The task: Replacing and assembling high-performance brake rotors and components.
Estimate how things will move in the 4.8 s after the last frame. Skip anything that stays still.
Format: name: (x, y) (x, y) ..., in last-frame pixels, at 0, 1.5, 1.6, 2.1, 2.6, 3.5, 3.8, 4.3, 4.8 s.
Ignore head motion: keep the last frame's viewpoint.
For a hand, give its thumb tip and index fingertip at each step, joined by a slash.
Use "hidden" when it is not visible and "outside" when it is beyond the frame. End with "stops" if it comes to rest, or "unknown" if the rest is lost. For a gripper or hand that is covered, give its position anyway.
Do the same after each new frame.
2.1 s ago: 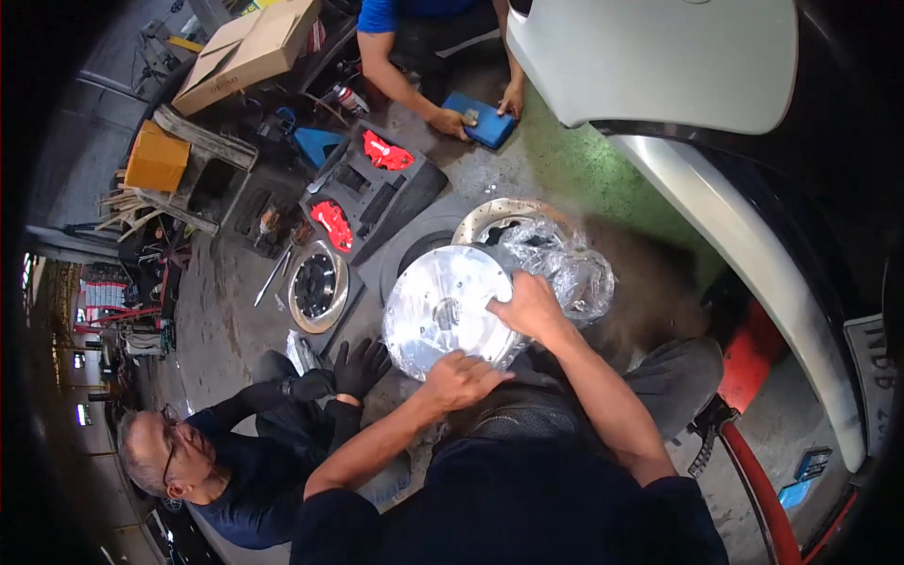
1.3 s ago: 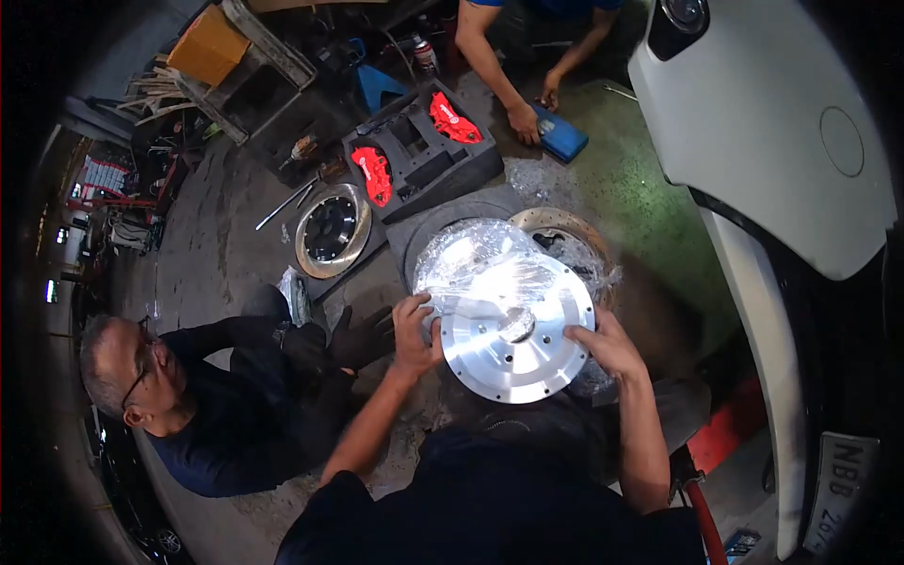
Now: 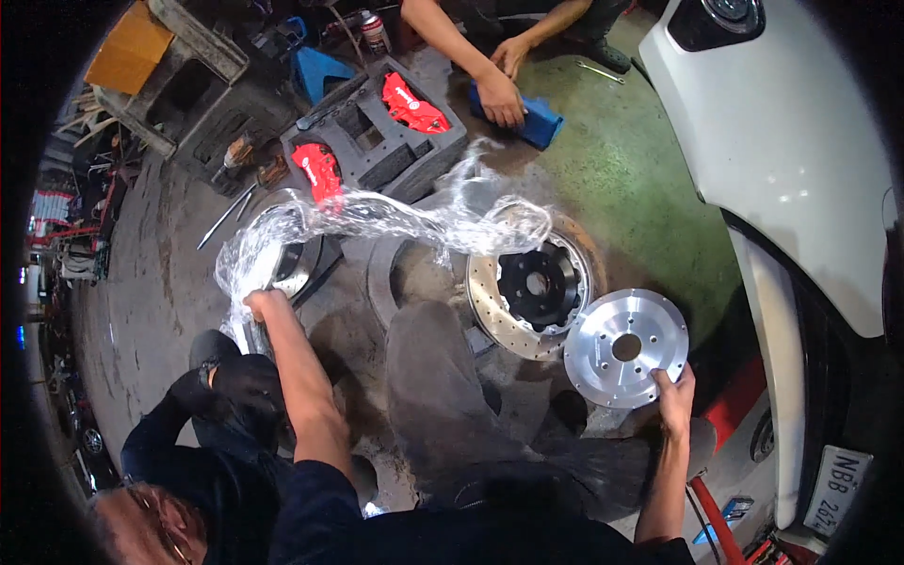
silver aluminium rotor hat: (626, 347) (274, 255) (269, 255) (286, 252) stops
clear plastic wrap: (360, 223) (402, 187) stops
drilled brake rotor with black hub: (537, 285) (537, 285) (537, 285) (539, 281) (542, 244) (560, 207) stops
grey foam insert with round cutout: (410, 275) (410, 275) (410, 275) (410, 275) (376, 301) (199, 214) stops
dark hex bit socket: hidden hidden hidden (499, 118) (499, 118) (538, 195) (548, 217) (557, 207) (557, 203)
left hand: (243, 298)/(263, 305) (270, 289)/(280, 291) (265, 287)/(277, 290) (329, 265)/(309, 283) (350, 340)/(309, 328) (491, 155)/(484, 149) (548, 225)/(543, 224) (552, 218)/(551, 220) (554, 215)/(551, 212)
right hand: (658, 371)/(663, 355) (512, 277)/(523, 267) (538, 304)/(552, 289) (515, 367)/(531, 332) (564, 297)/(575, 264) (560, 189)/(578, 187) (562, 188)/(576, 184) (555, 185)/(576, 186) (554, 182)/(577, 184)

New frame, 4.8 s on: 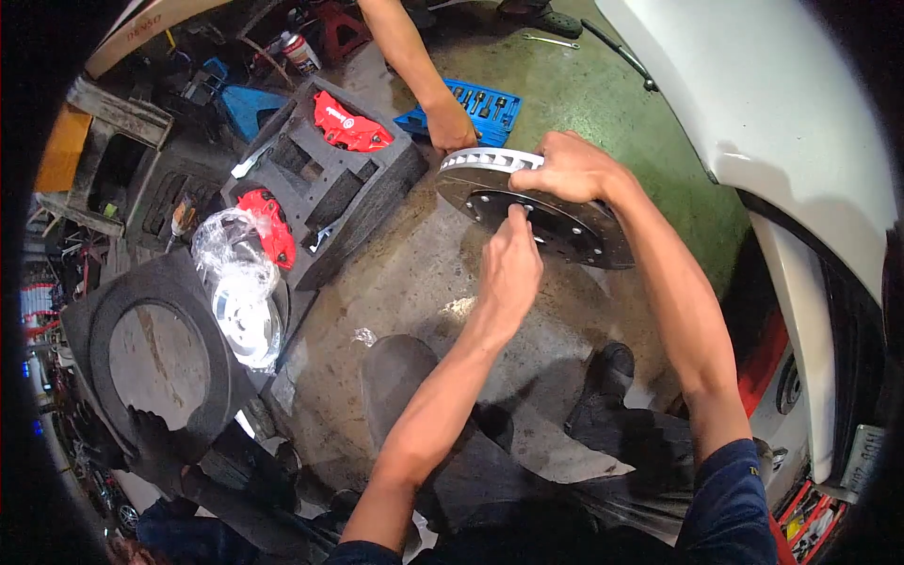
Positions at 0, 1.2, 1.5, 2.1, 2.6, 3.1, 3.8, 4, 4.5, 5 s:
clear plastic wrap: (233, 250) (233, 250) (234, 255) (239, 277) (249, 273) stops
drilled brake rotor with black hub: (537, 210) (542, 218) (543, 214) (542, 212) (529, 220) (472, 268) (475, 266) (490, 246) (487, 187) (481, 204)
dark hex bit socket: (527, 212) (495, 219) (495, 219) (495, 219) hidden hidden hidden hidden hidden hidden
left hand: (527, 222)/(523, 218) (427, 197)/(401, 217) (264, 256)/(241, 264) (285, 307)/(271, 299) (512, 204)/(473, 202) (431, 303)/(425, 293) (433, 292)/(427, 287) (463, 246)/(448, 248) (475, 205)/(464, 186) (455, 199)/(453, 201)
right hand: (520, 184)/(548, 178) (513, 160)/(548, 164) (515, 159)/(540, 159) (522, 156)/(534, 148) (541, 170)/(513, 196) (497, 327)/(484, 313) (488, 374)/(481, 291) (507, 323)/(503, 248) (534, 231)/(530, 179) (520, 260)/(517, 198)

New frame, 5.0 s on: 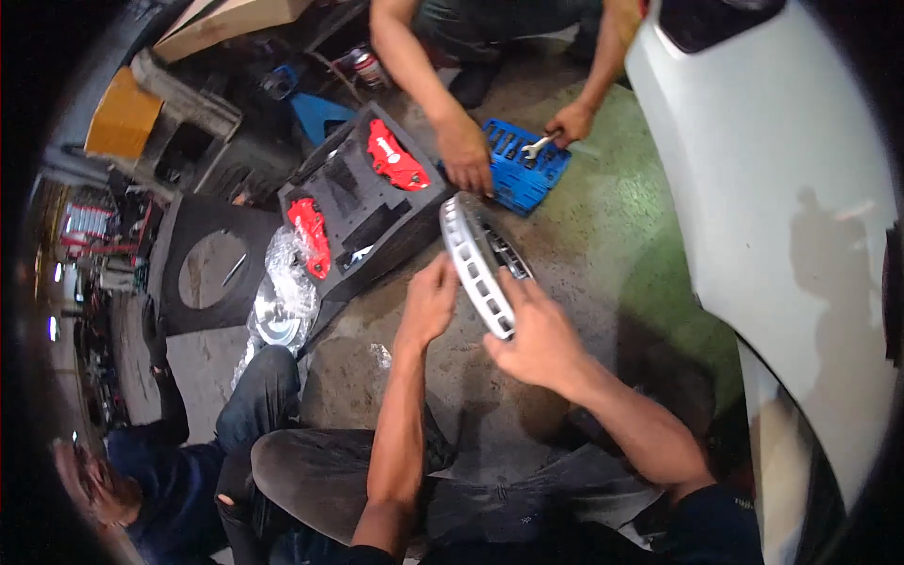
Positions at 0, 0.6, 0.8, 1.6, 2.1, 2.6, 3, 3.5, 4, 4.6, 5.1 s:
drilled brake rotor with black hub: (484, 268) (521, 251) (521, 250) (520, 216) (517, 305) stops
dark hex bit socket: hidden (450, 268) (460, 277) hidden hidden hidden hidden outside outside hidden hidden
left hand: (457, 262)/(462, 259) (457, 268)/(448, 264) (467, 276)/(464, 273) (474, 292)/(452, 265) (367, 551)/(361, 506) outside outside outside outside/(755, 557) (749, 564)/(754, 555) (755, 557)/(753, 552)
right hand: (497, 334)/(512, 273) (511, 251)/(522, 230) (512, 233)/(526, 218) (507, 245)/(549, 218) outside outside unknown

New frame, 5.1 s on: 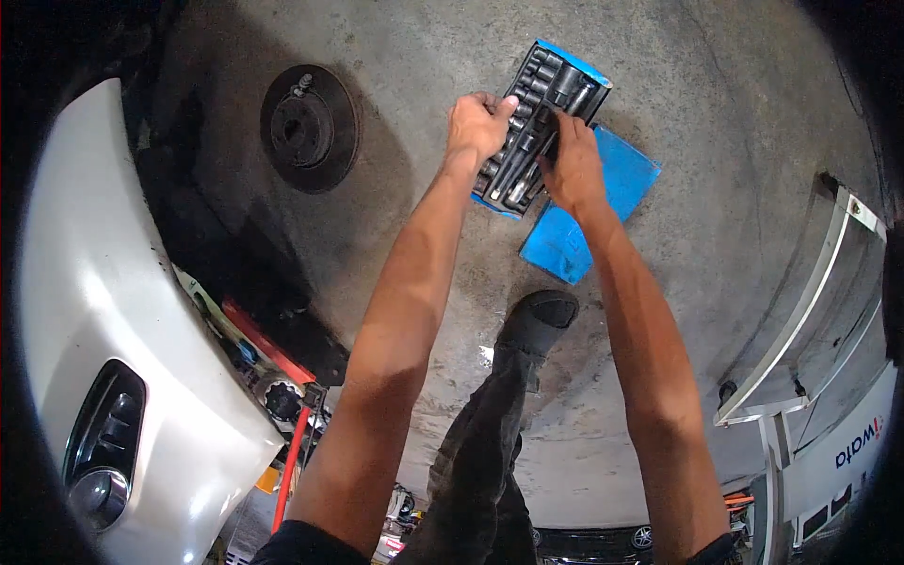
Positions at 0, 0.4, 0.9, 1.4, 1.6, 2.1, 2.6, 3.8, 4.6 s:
dark hex bit socket: hidden hidden hidden (548, 223) (611, 356) (580, 445) (545, 448) (579, 440) outside
steel socket: (506, 110) (507, 102) (461, 118) (485, 169) (581, 287) (515, 114) (516, 103) hidden hidden
left hand: (514, 102)/(498, 111) (501, 96)/(492, 109) (438, 106)/(455, 105) (446, 142)/(487, 134) (553, 251)/(592, 237) (510, 103)/(495, 110) (526, 101)/(503, 94) (515, 56)/(507, 63) unknown
right hand: (550, 157)/(557, 111) (549, 160)/(557, 111) (526, 161)/(542, 129) (568, 221)/(580, 217) (630, 381)/(628, 366) (587, 458)/(587, 451) (554, 459)/(553, 453) (584, 454)/(582, 447) outside

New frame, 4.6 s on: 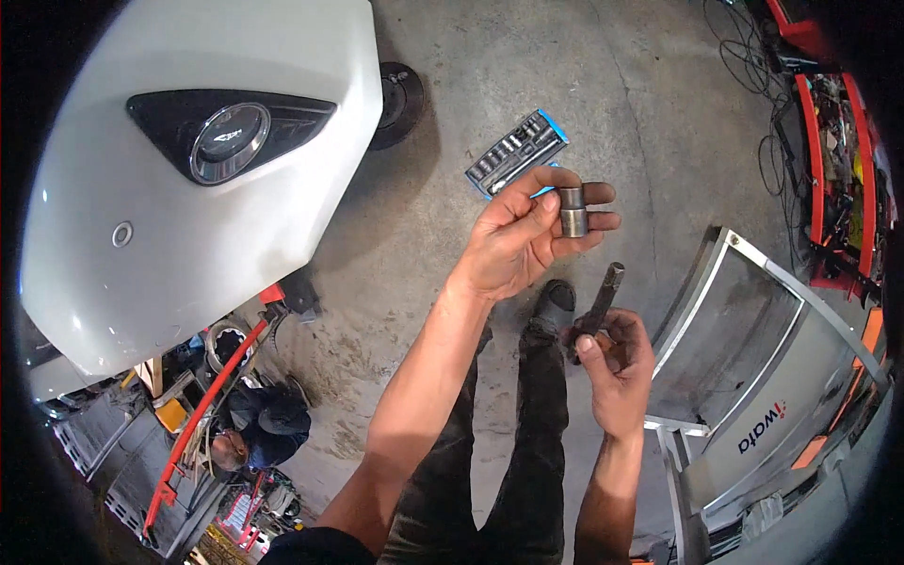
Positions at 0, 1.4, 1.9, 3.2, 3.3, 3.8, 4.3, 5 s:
dark hex bit socket: (599, 308) (555, 120) hidden (545, 136) (551, 137) (566, 139) (583, 159) (549, 217)
steel socket: (572, 212) (515, 143) hidden hidden hidden hidden hidden hidden
dark steel socket: hidden hidden hidden (525, 138) (527, 137) (537, 138) (555, 152) (527, 205)
left hand: (549, 195)/(577, 176) (511, 142)/(508, 141) (534, 138)/(519, 128) (519, 132)/(517, 132) (518, 133)/(518, 135) (521, 129)/(522, 125) (536, 120)/(523, 122) (522, 186)/(531, 203)
right hand: (583, 337)/(599, 316) (540, 119)/(547, 120) (537, 129)/(547, 124) (526, 145)/(531, 134) (526, 148)/(531, 134) (536, 148)/(544, 134) (552, 162)/(561, 152) (533, 226)/(542, 207)

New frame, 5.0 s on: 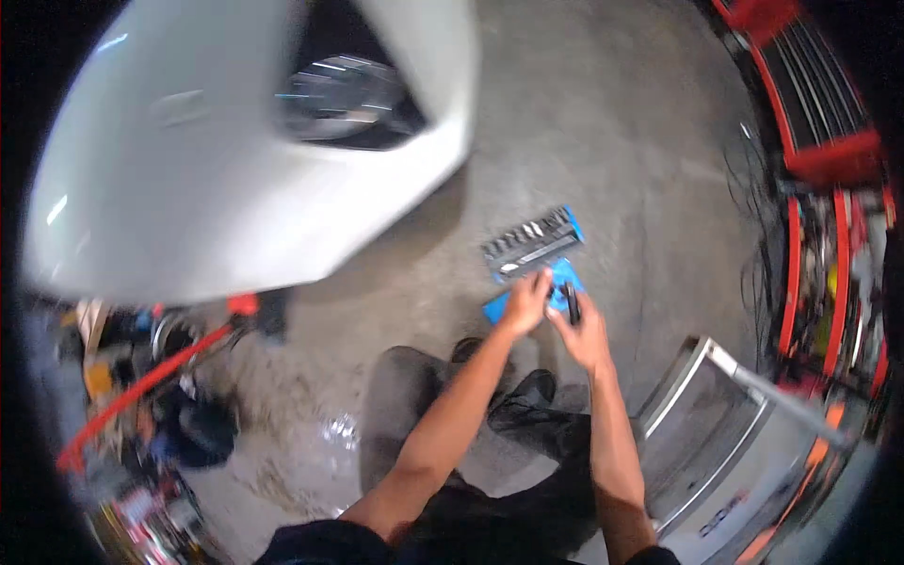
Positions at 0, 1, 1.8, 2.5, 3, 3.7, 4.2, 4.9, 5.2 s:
dark hex bit socket: (572, 304) (134, 560) (111, 467) (79, 371) (88, 315) hidden hidden hidden hidden
dark steel socket: (549, 290) (139, 552) (113, 465) hidden hidden hidden hidden hidden hidden
orange cordless impact wrench: hidden hidden hidden (155, 368) (155, 368) (155, 368) (149, 368) (135, 335) (134, 324)
left hand: (552, 270)/(552, 289) (128, 542)/(136, 545) (108, 463)/(113, 460) (104, 416)/(112, 416) (101, 373)/(106, 372) (149, 373)/(155, 370) (146, 376)/(153, 378) (161, 373)/(169, 375) (161, 368)/(168, 371)
right hand: (556, 310)/(566, 294) (136, 562)/(130, 551) (110, 472)/(113, 464) (79, 376)/(82, 369) (87, 321)/(91, 313) (139, 365)/(135, 361) (152, 366)/(147, 365) (133, 340)/(133, 326) (132, 329)/(131, 314)

